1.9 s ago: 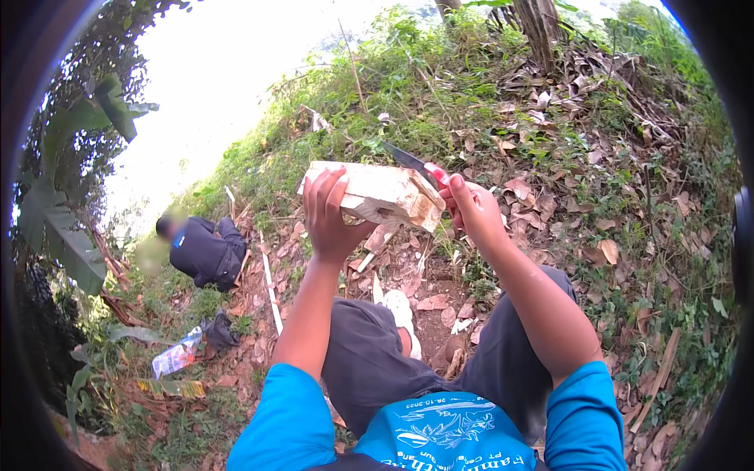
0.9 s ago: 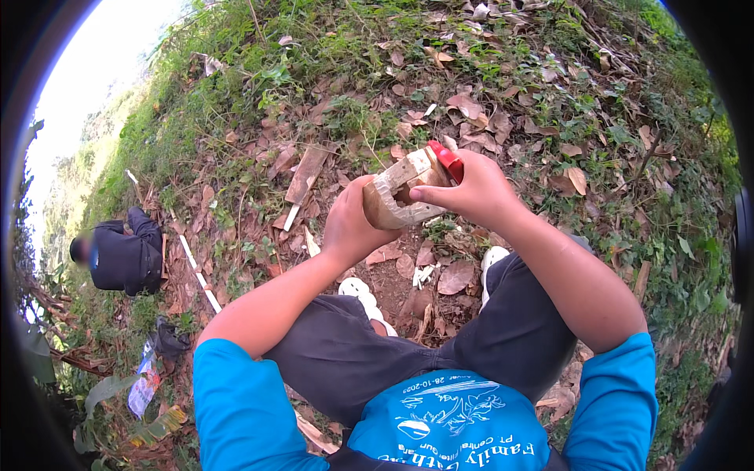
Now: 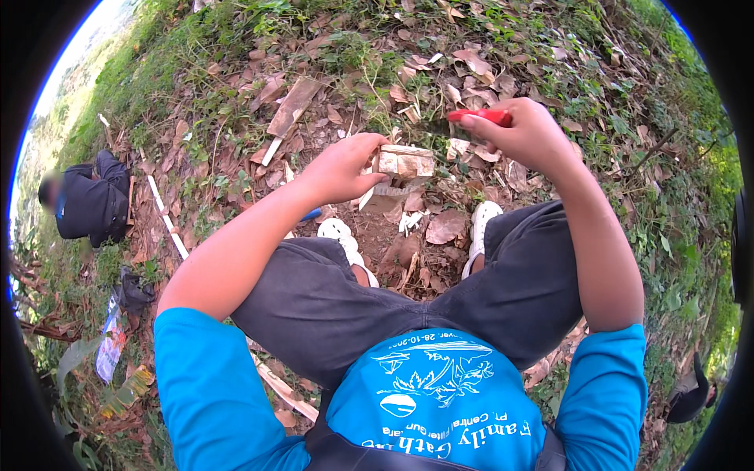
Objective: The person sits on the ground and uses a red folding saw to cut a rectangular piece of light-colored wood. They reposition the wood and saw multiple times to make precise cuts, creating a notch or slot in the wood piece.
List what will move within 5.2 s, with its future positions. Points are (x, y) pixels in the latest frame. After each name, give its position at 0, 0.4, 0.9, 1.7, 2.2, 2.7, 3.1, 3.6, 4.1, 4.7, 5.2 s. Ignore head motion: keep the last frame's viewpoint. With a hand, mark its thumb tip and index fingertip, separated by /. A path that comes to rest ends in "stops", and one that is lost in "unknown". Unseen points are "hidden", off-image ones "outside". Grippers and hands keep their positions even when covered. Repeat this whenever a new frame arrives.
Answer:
notched light wooden block: (401, 171) (386, 152) (385, 158) (386, 154) (388, 158) (389, 163) (389, 157) (369, 157) (372, 162) (344, 166) (338, 188)
red-handled hand saw: (471, 118) (527, 135) (492, 190) (414, 163) (383, 141) (425, 163) (441, 173) (534, 136) (454, 91) (451, 94) (416, 102)
left hand: (384, 178)/(386, 150) (372, 159)/(365, 133) (372, 160)/(360, 144) (380, 154)/(366, 141) (381, 160)/(368, 142) (380, 167)/(371, 145) (378, 157)/(372, 141) (343, 158)/(331, 149) (344, 165)/(333, 128) (316, 154)/(298, 166) (325, 172)/(318, 154)
right hand: (464, 127)/(490, 140) (562, 152)/(569, 151) (572, 201)/(590, 172) (505, 221)/(496, 179) (461, 146)/(443, 98) (501, 204)/(477, 126) (506, 215)/(475, 159) (658, 173)/(649, 115) (477, 84)/(465, 64) (459, 85)/(446, 64) (433, 87)/(426, 73)

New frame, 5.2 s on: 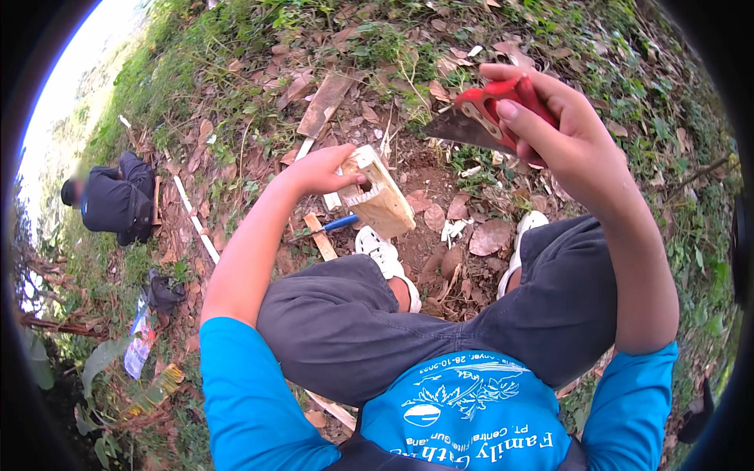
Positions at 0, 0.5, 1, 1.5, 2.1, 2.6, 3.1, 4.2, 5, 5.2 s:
notched light wooden block: (377, 194) (395, 195) (394, 192) (388, 203) (371, 205) (386, 198) (368, 213) stops
red-handled hand saw: (477, 120) (470, 139) (476, 138) (468, 156) (478, 174) (513, 203) (416, 213) (390, 214) (387, 212) (396, 212)
left hand: (363, 180)/(355, 159) (397, 178)/(389, 134) (407, 167)/(386, 141) (390, 214)/(384, 189) (336, 181)/(327, 162) (390, 219)/(364, 188) (388, 228)/(355, 199) (387, 215)/(358, 195) (385, 222)/(363, 195) (383, 223)/(361, 194)
right hand: (500, 106)/(486, 82) (516, 107)/(502, 78) (517, 93)/(501, 75) (507, 120)/(491, 92) (517, 156)/(506, 125) (564, 212)/(559, 197) (452, 242)/(457, 216) (411, 249)/(417, 218) (411, 245)/(408, 215) (426, 247)/(426, 220)

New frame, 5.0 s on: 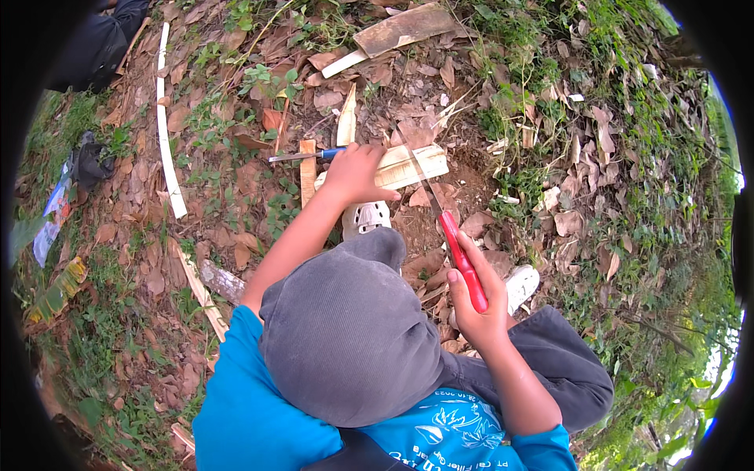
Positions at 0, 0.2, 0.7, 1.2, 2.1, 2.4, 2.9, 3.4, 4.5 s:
notched light wooden block: (386, 170) (385, 173) (374, 154) (373, 155) (373, 153) (373, 151) (374, 150) (375, 151) (381, 150)
red-handled hand saw: (441, 215) (442, 216) (434, 202) (428, 189) (435, 202) (456, 241) (431, 196) (441, 212) (426, 196)
left hand: (395, 198)/(382, 152) (390, 197)/(380, 149) (390, 183)/(362, 132) (392, 180)/(361, 132) (392, 175)/(355, 129) (392, 175)/(357, 128) (395, 174)/(358, 128) (372, 141)/(353, 131) (376, 139)/(359, 136)
right hand: (452, 273)/(464, 235) (462, 279)/(471, 245) (454, 258)/(465, 222) (450, 237)/(456, 203) (453, 258)/(458, 223) (483, 308)/(490, 273) (457, 243)/(461, 212) (465, 267)/(471, 235) (449, 247)/(453, 216)

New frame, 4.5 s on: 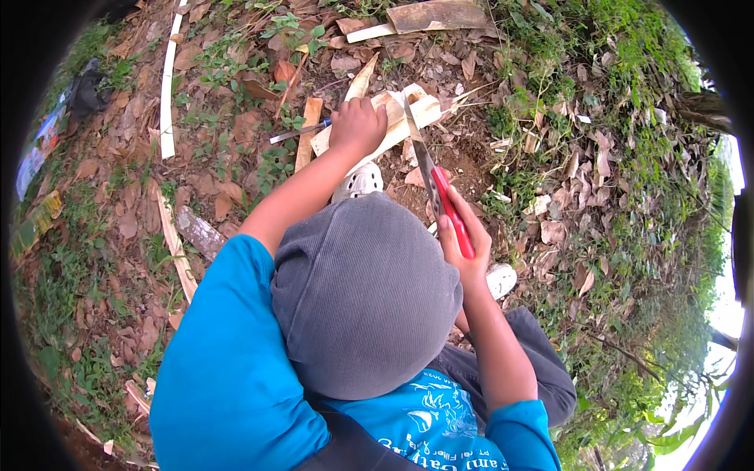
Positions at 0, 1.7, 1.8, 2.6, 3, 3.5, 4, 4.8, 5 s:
red-handled hand saw: (429, 172) (448, 214) (450, 217) (439, 181) (445, 212) (439, 171) (442, 209) (442, 189) (438, 192)
left hand: (383, 111)/(367, 106) (384, 104)/(365, 103) (384, 104)/(366, 103) (386, 104)/(369, 101) (386, 104)/(369, 102) (394, 109)/(377, 103) (400, 114)/(385, 108) (393, 117)/(370, 104) (397, 117)/(372, 104)
right hand: (443, 225)/(451, 197) (464, 280)/(478, 250) (467, 287)/(480, 256) (453, 234)/(464, 204) (459, 272)/(475, 241) (449, 224)/(461, 195) (446, 272)/(463, 241) (452, 252)/(468, 219) (449, 256)/(464, 224)

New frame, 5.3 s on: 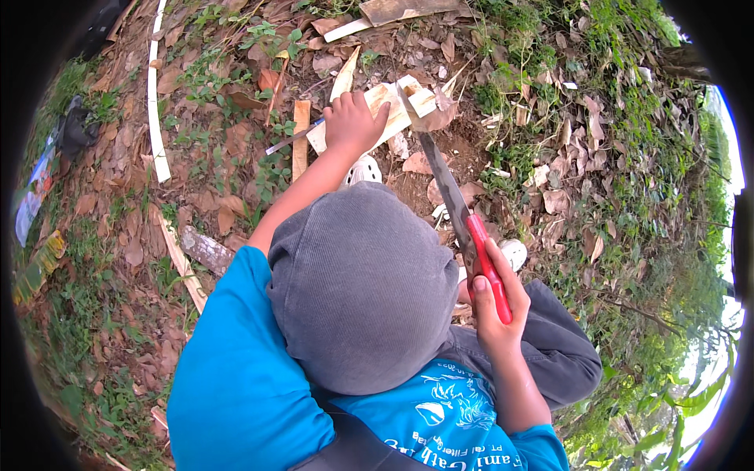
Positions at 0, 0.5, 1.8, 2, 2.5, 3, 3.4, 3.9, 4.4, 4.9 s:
notched light wooden block: (379, 113) (385, 111) (385, 114) (384, 115) (383, 123) (377, 126) (392, 130) stops
red-handled hand saw: (455, 210) (435, 165) (437, 136) (431, 137) (429, 147) (454, 210) (445, 165) (425, 163) (445, 202) (439, 185)
left hand: (386, 108)/(359, 99) (388, 104)/(358, 98) (389, 136)/(361, 89) (384, 146)/(358, 93) (382, 152)/(358, 102) (379, 151)/(352, 102) (382, 159)/(368, 103) (386, 162)/(374, 105) (386, 161)/(370, 105) (385, 164)/(379, 107)
right hand: (477, 275)/(487, 241) (439, 221)/(450, 191) (446, 186)/(456, 160) (439, 193)/(449, 167) (436, 189)/(442, 163) (464, 265)/(473, 231) (455, 218)/(463, 187) (428, 205)/(436, 176) (451, 247)/(462, 216) (437, 235)/(450, 203)

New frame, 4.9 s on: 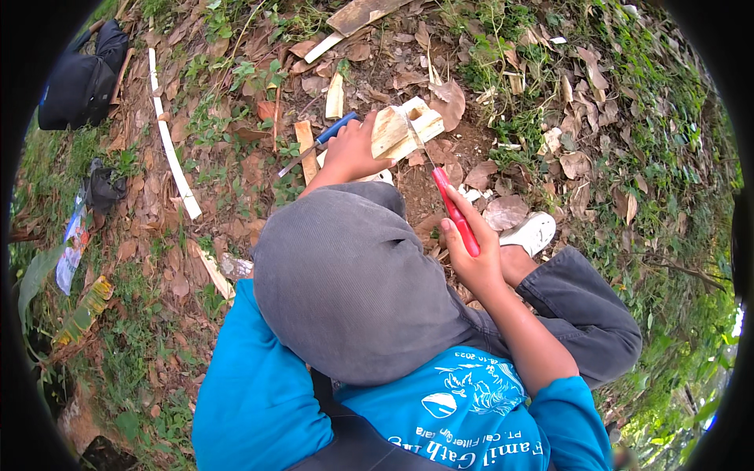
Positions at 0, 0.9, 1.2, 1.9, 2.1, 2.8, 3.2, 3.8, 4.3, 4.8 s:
notched light wooden block: (391, 134) (328, 106) (303, 88) (313, 77) (297, 85) (401, 99) (408, 119) stops
red-handled hand saw: (436, 172) (564, 164) (538, 190) (484, 169) stops
blue-handled chisel: (318, 142) hidden hidden hidden hidden (528, 145) (497, 161) (496, 145) (495, 145) (495, 139)
left hand: (390, 163)/(372, 111) (321, 153)/(301, 76) (294, 172)/(261, 31) (282, 161)/(260, 46) (281, 161)/(254, 54) (374, 125)/(415, 72) (395, 149)/(404, 92) (393, 149)/(406, 92) (394, 148)/(411, 93) (394, 145)/(414, 92)
right hand: (442, 222)/(449, 187) (582, 246)/(572, 210) (534, 279)/(524, 247) (337, 143)/(336, 119) (344, 145)/(344, 126) (529, 157)/(542, 156) (500, 175)/(500, 173) (499, 153)/(498, 158) (503, 149)/(500, 153) (505, 142)/(503, 145)

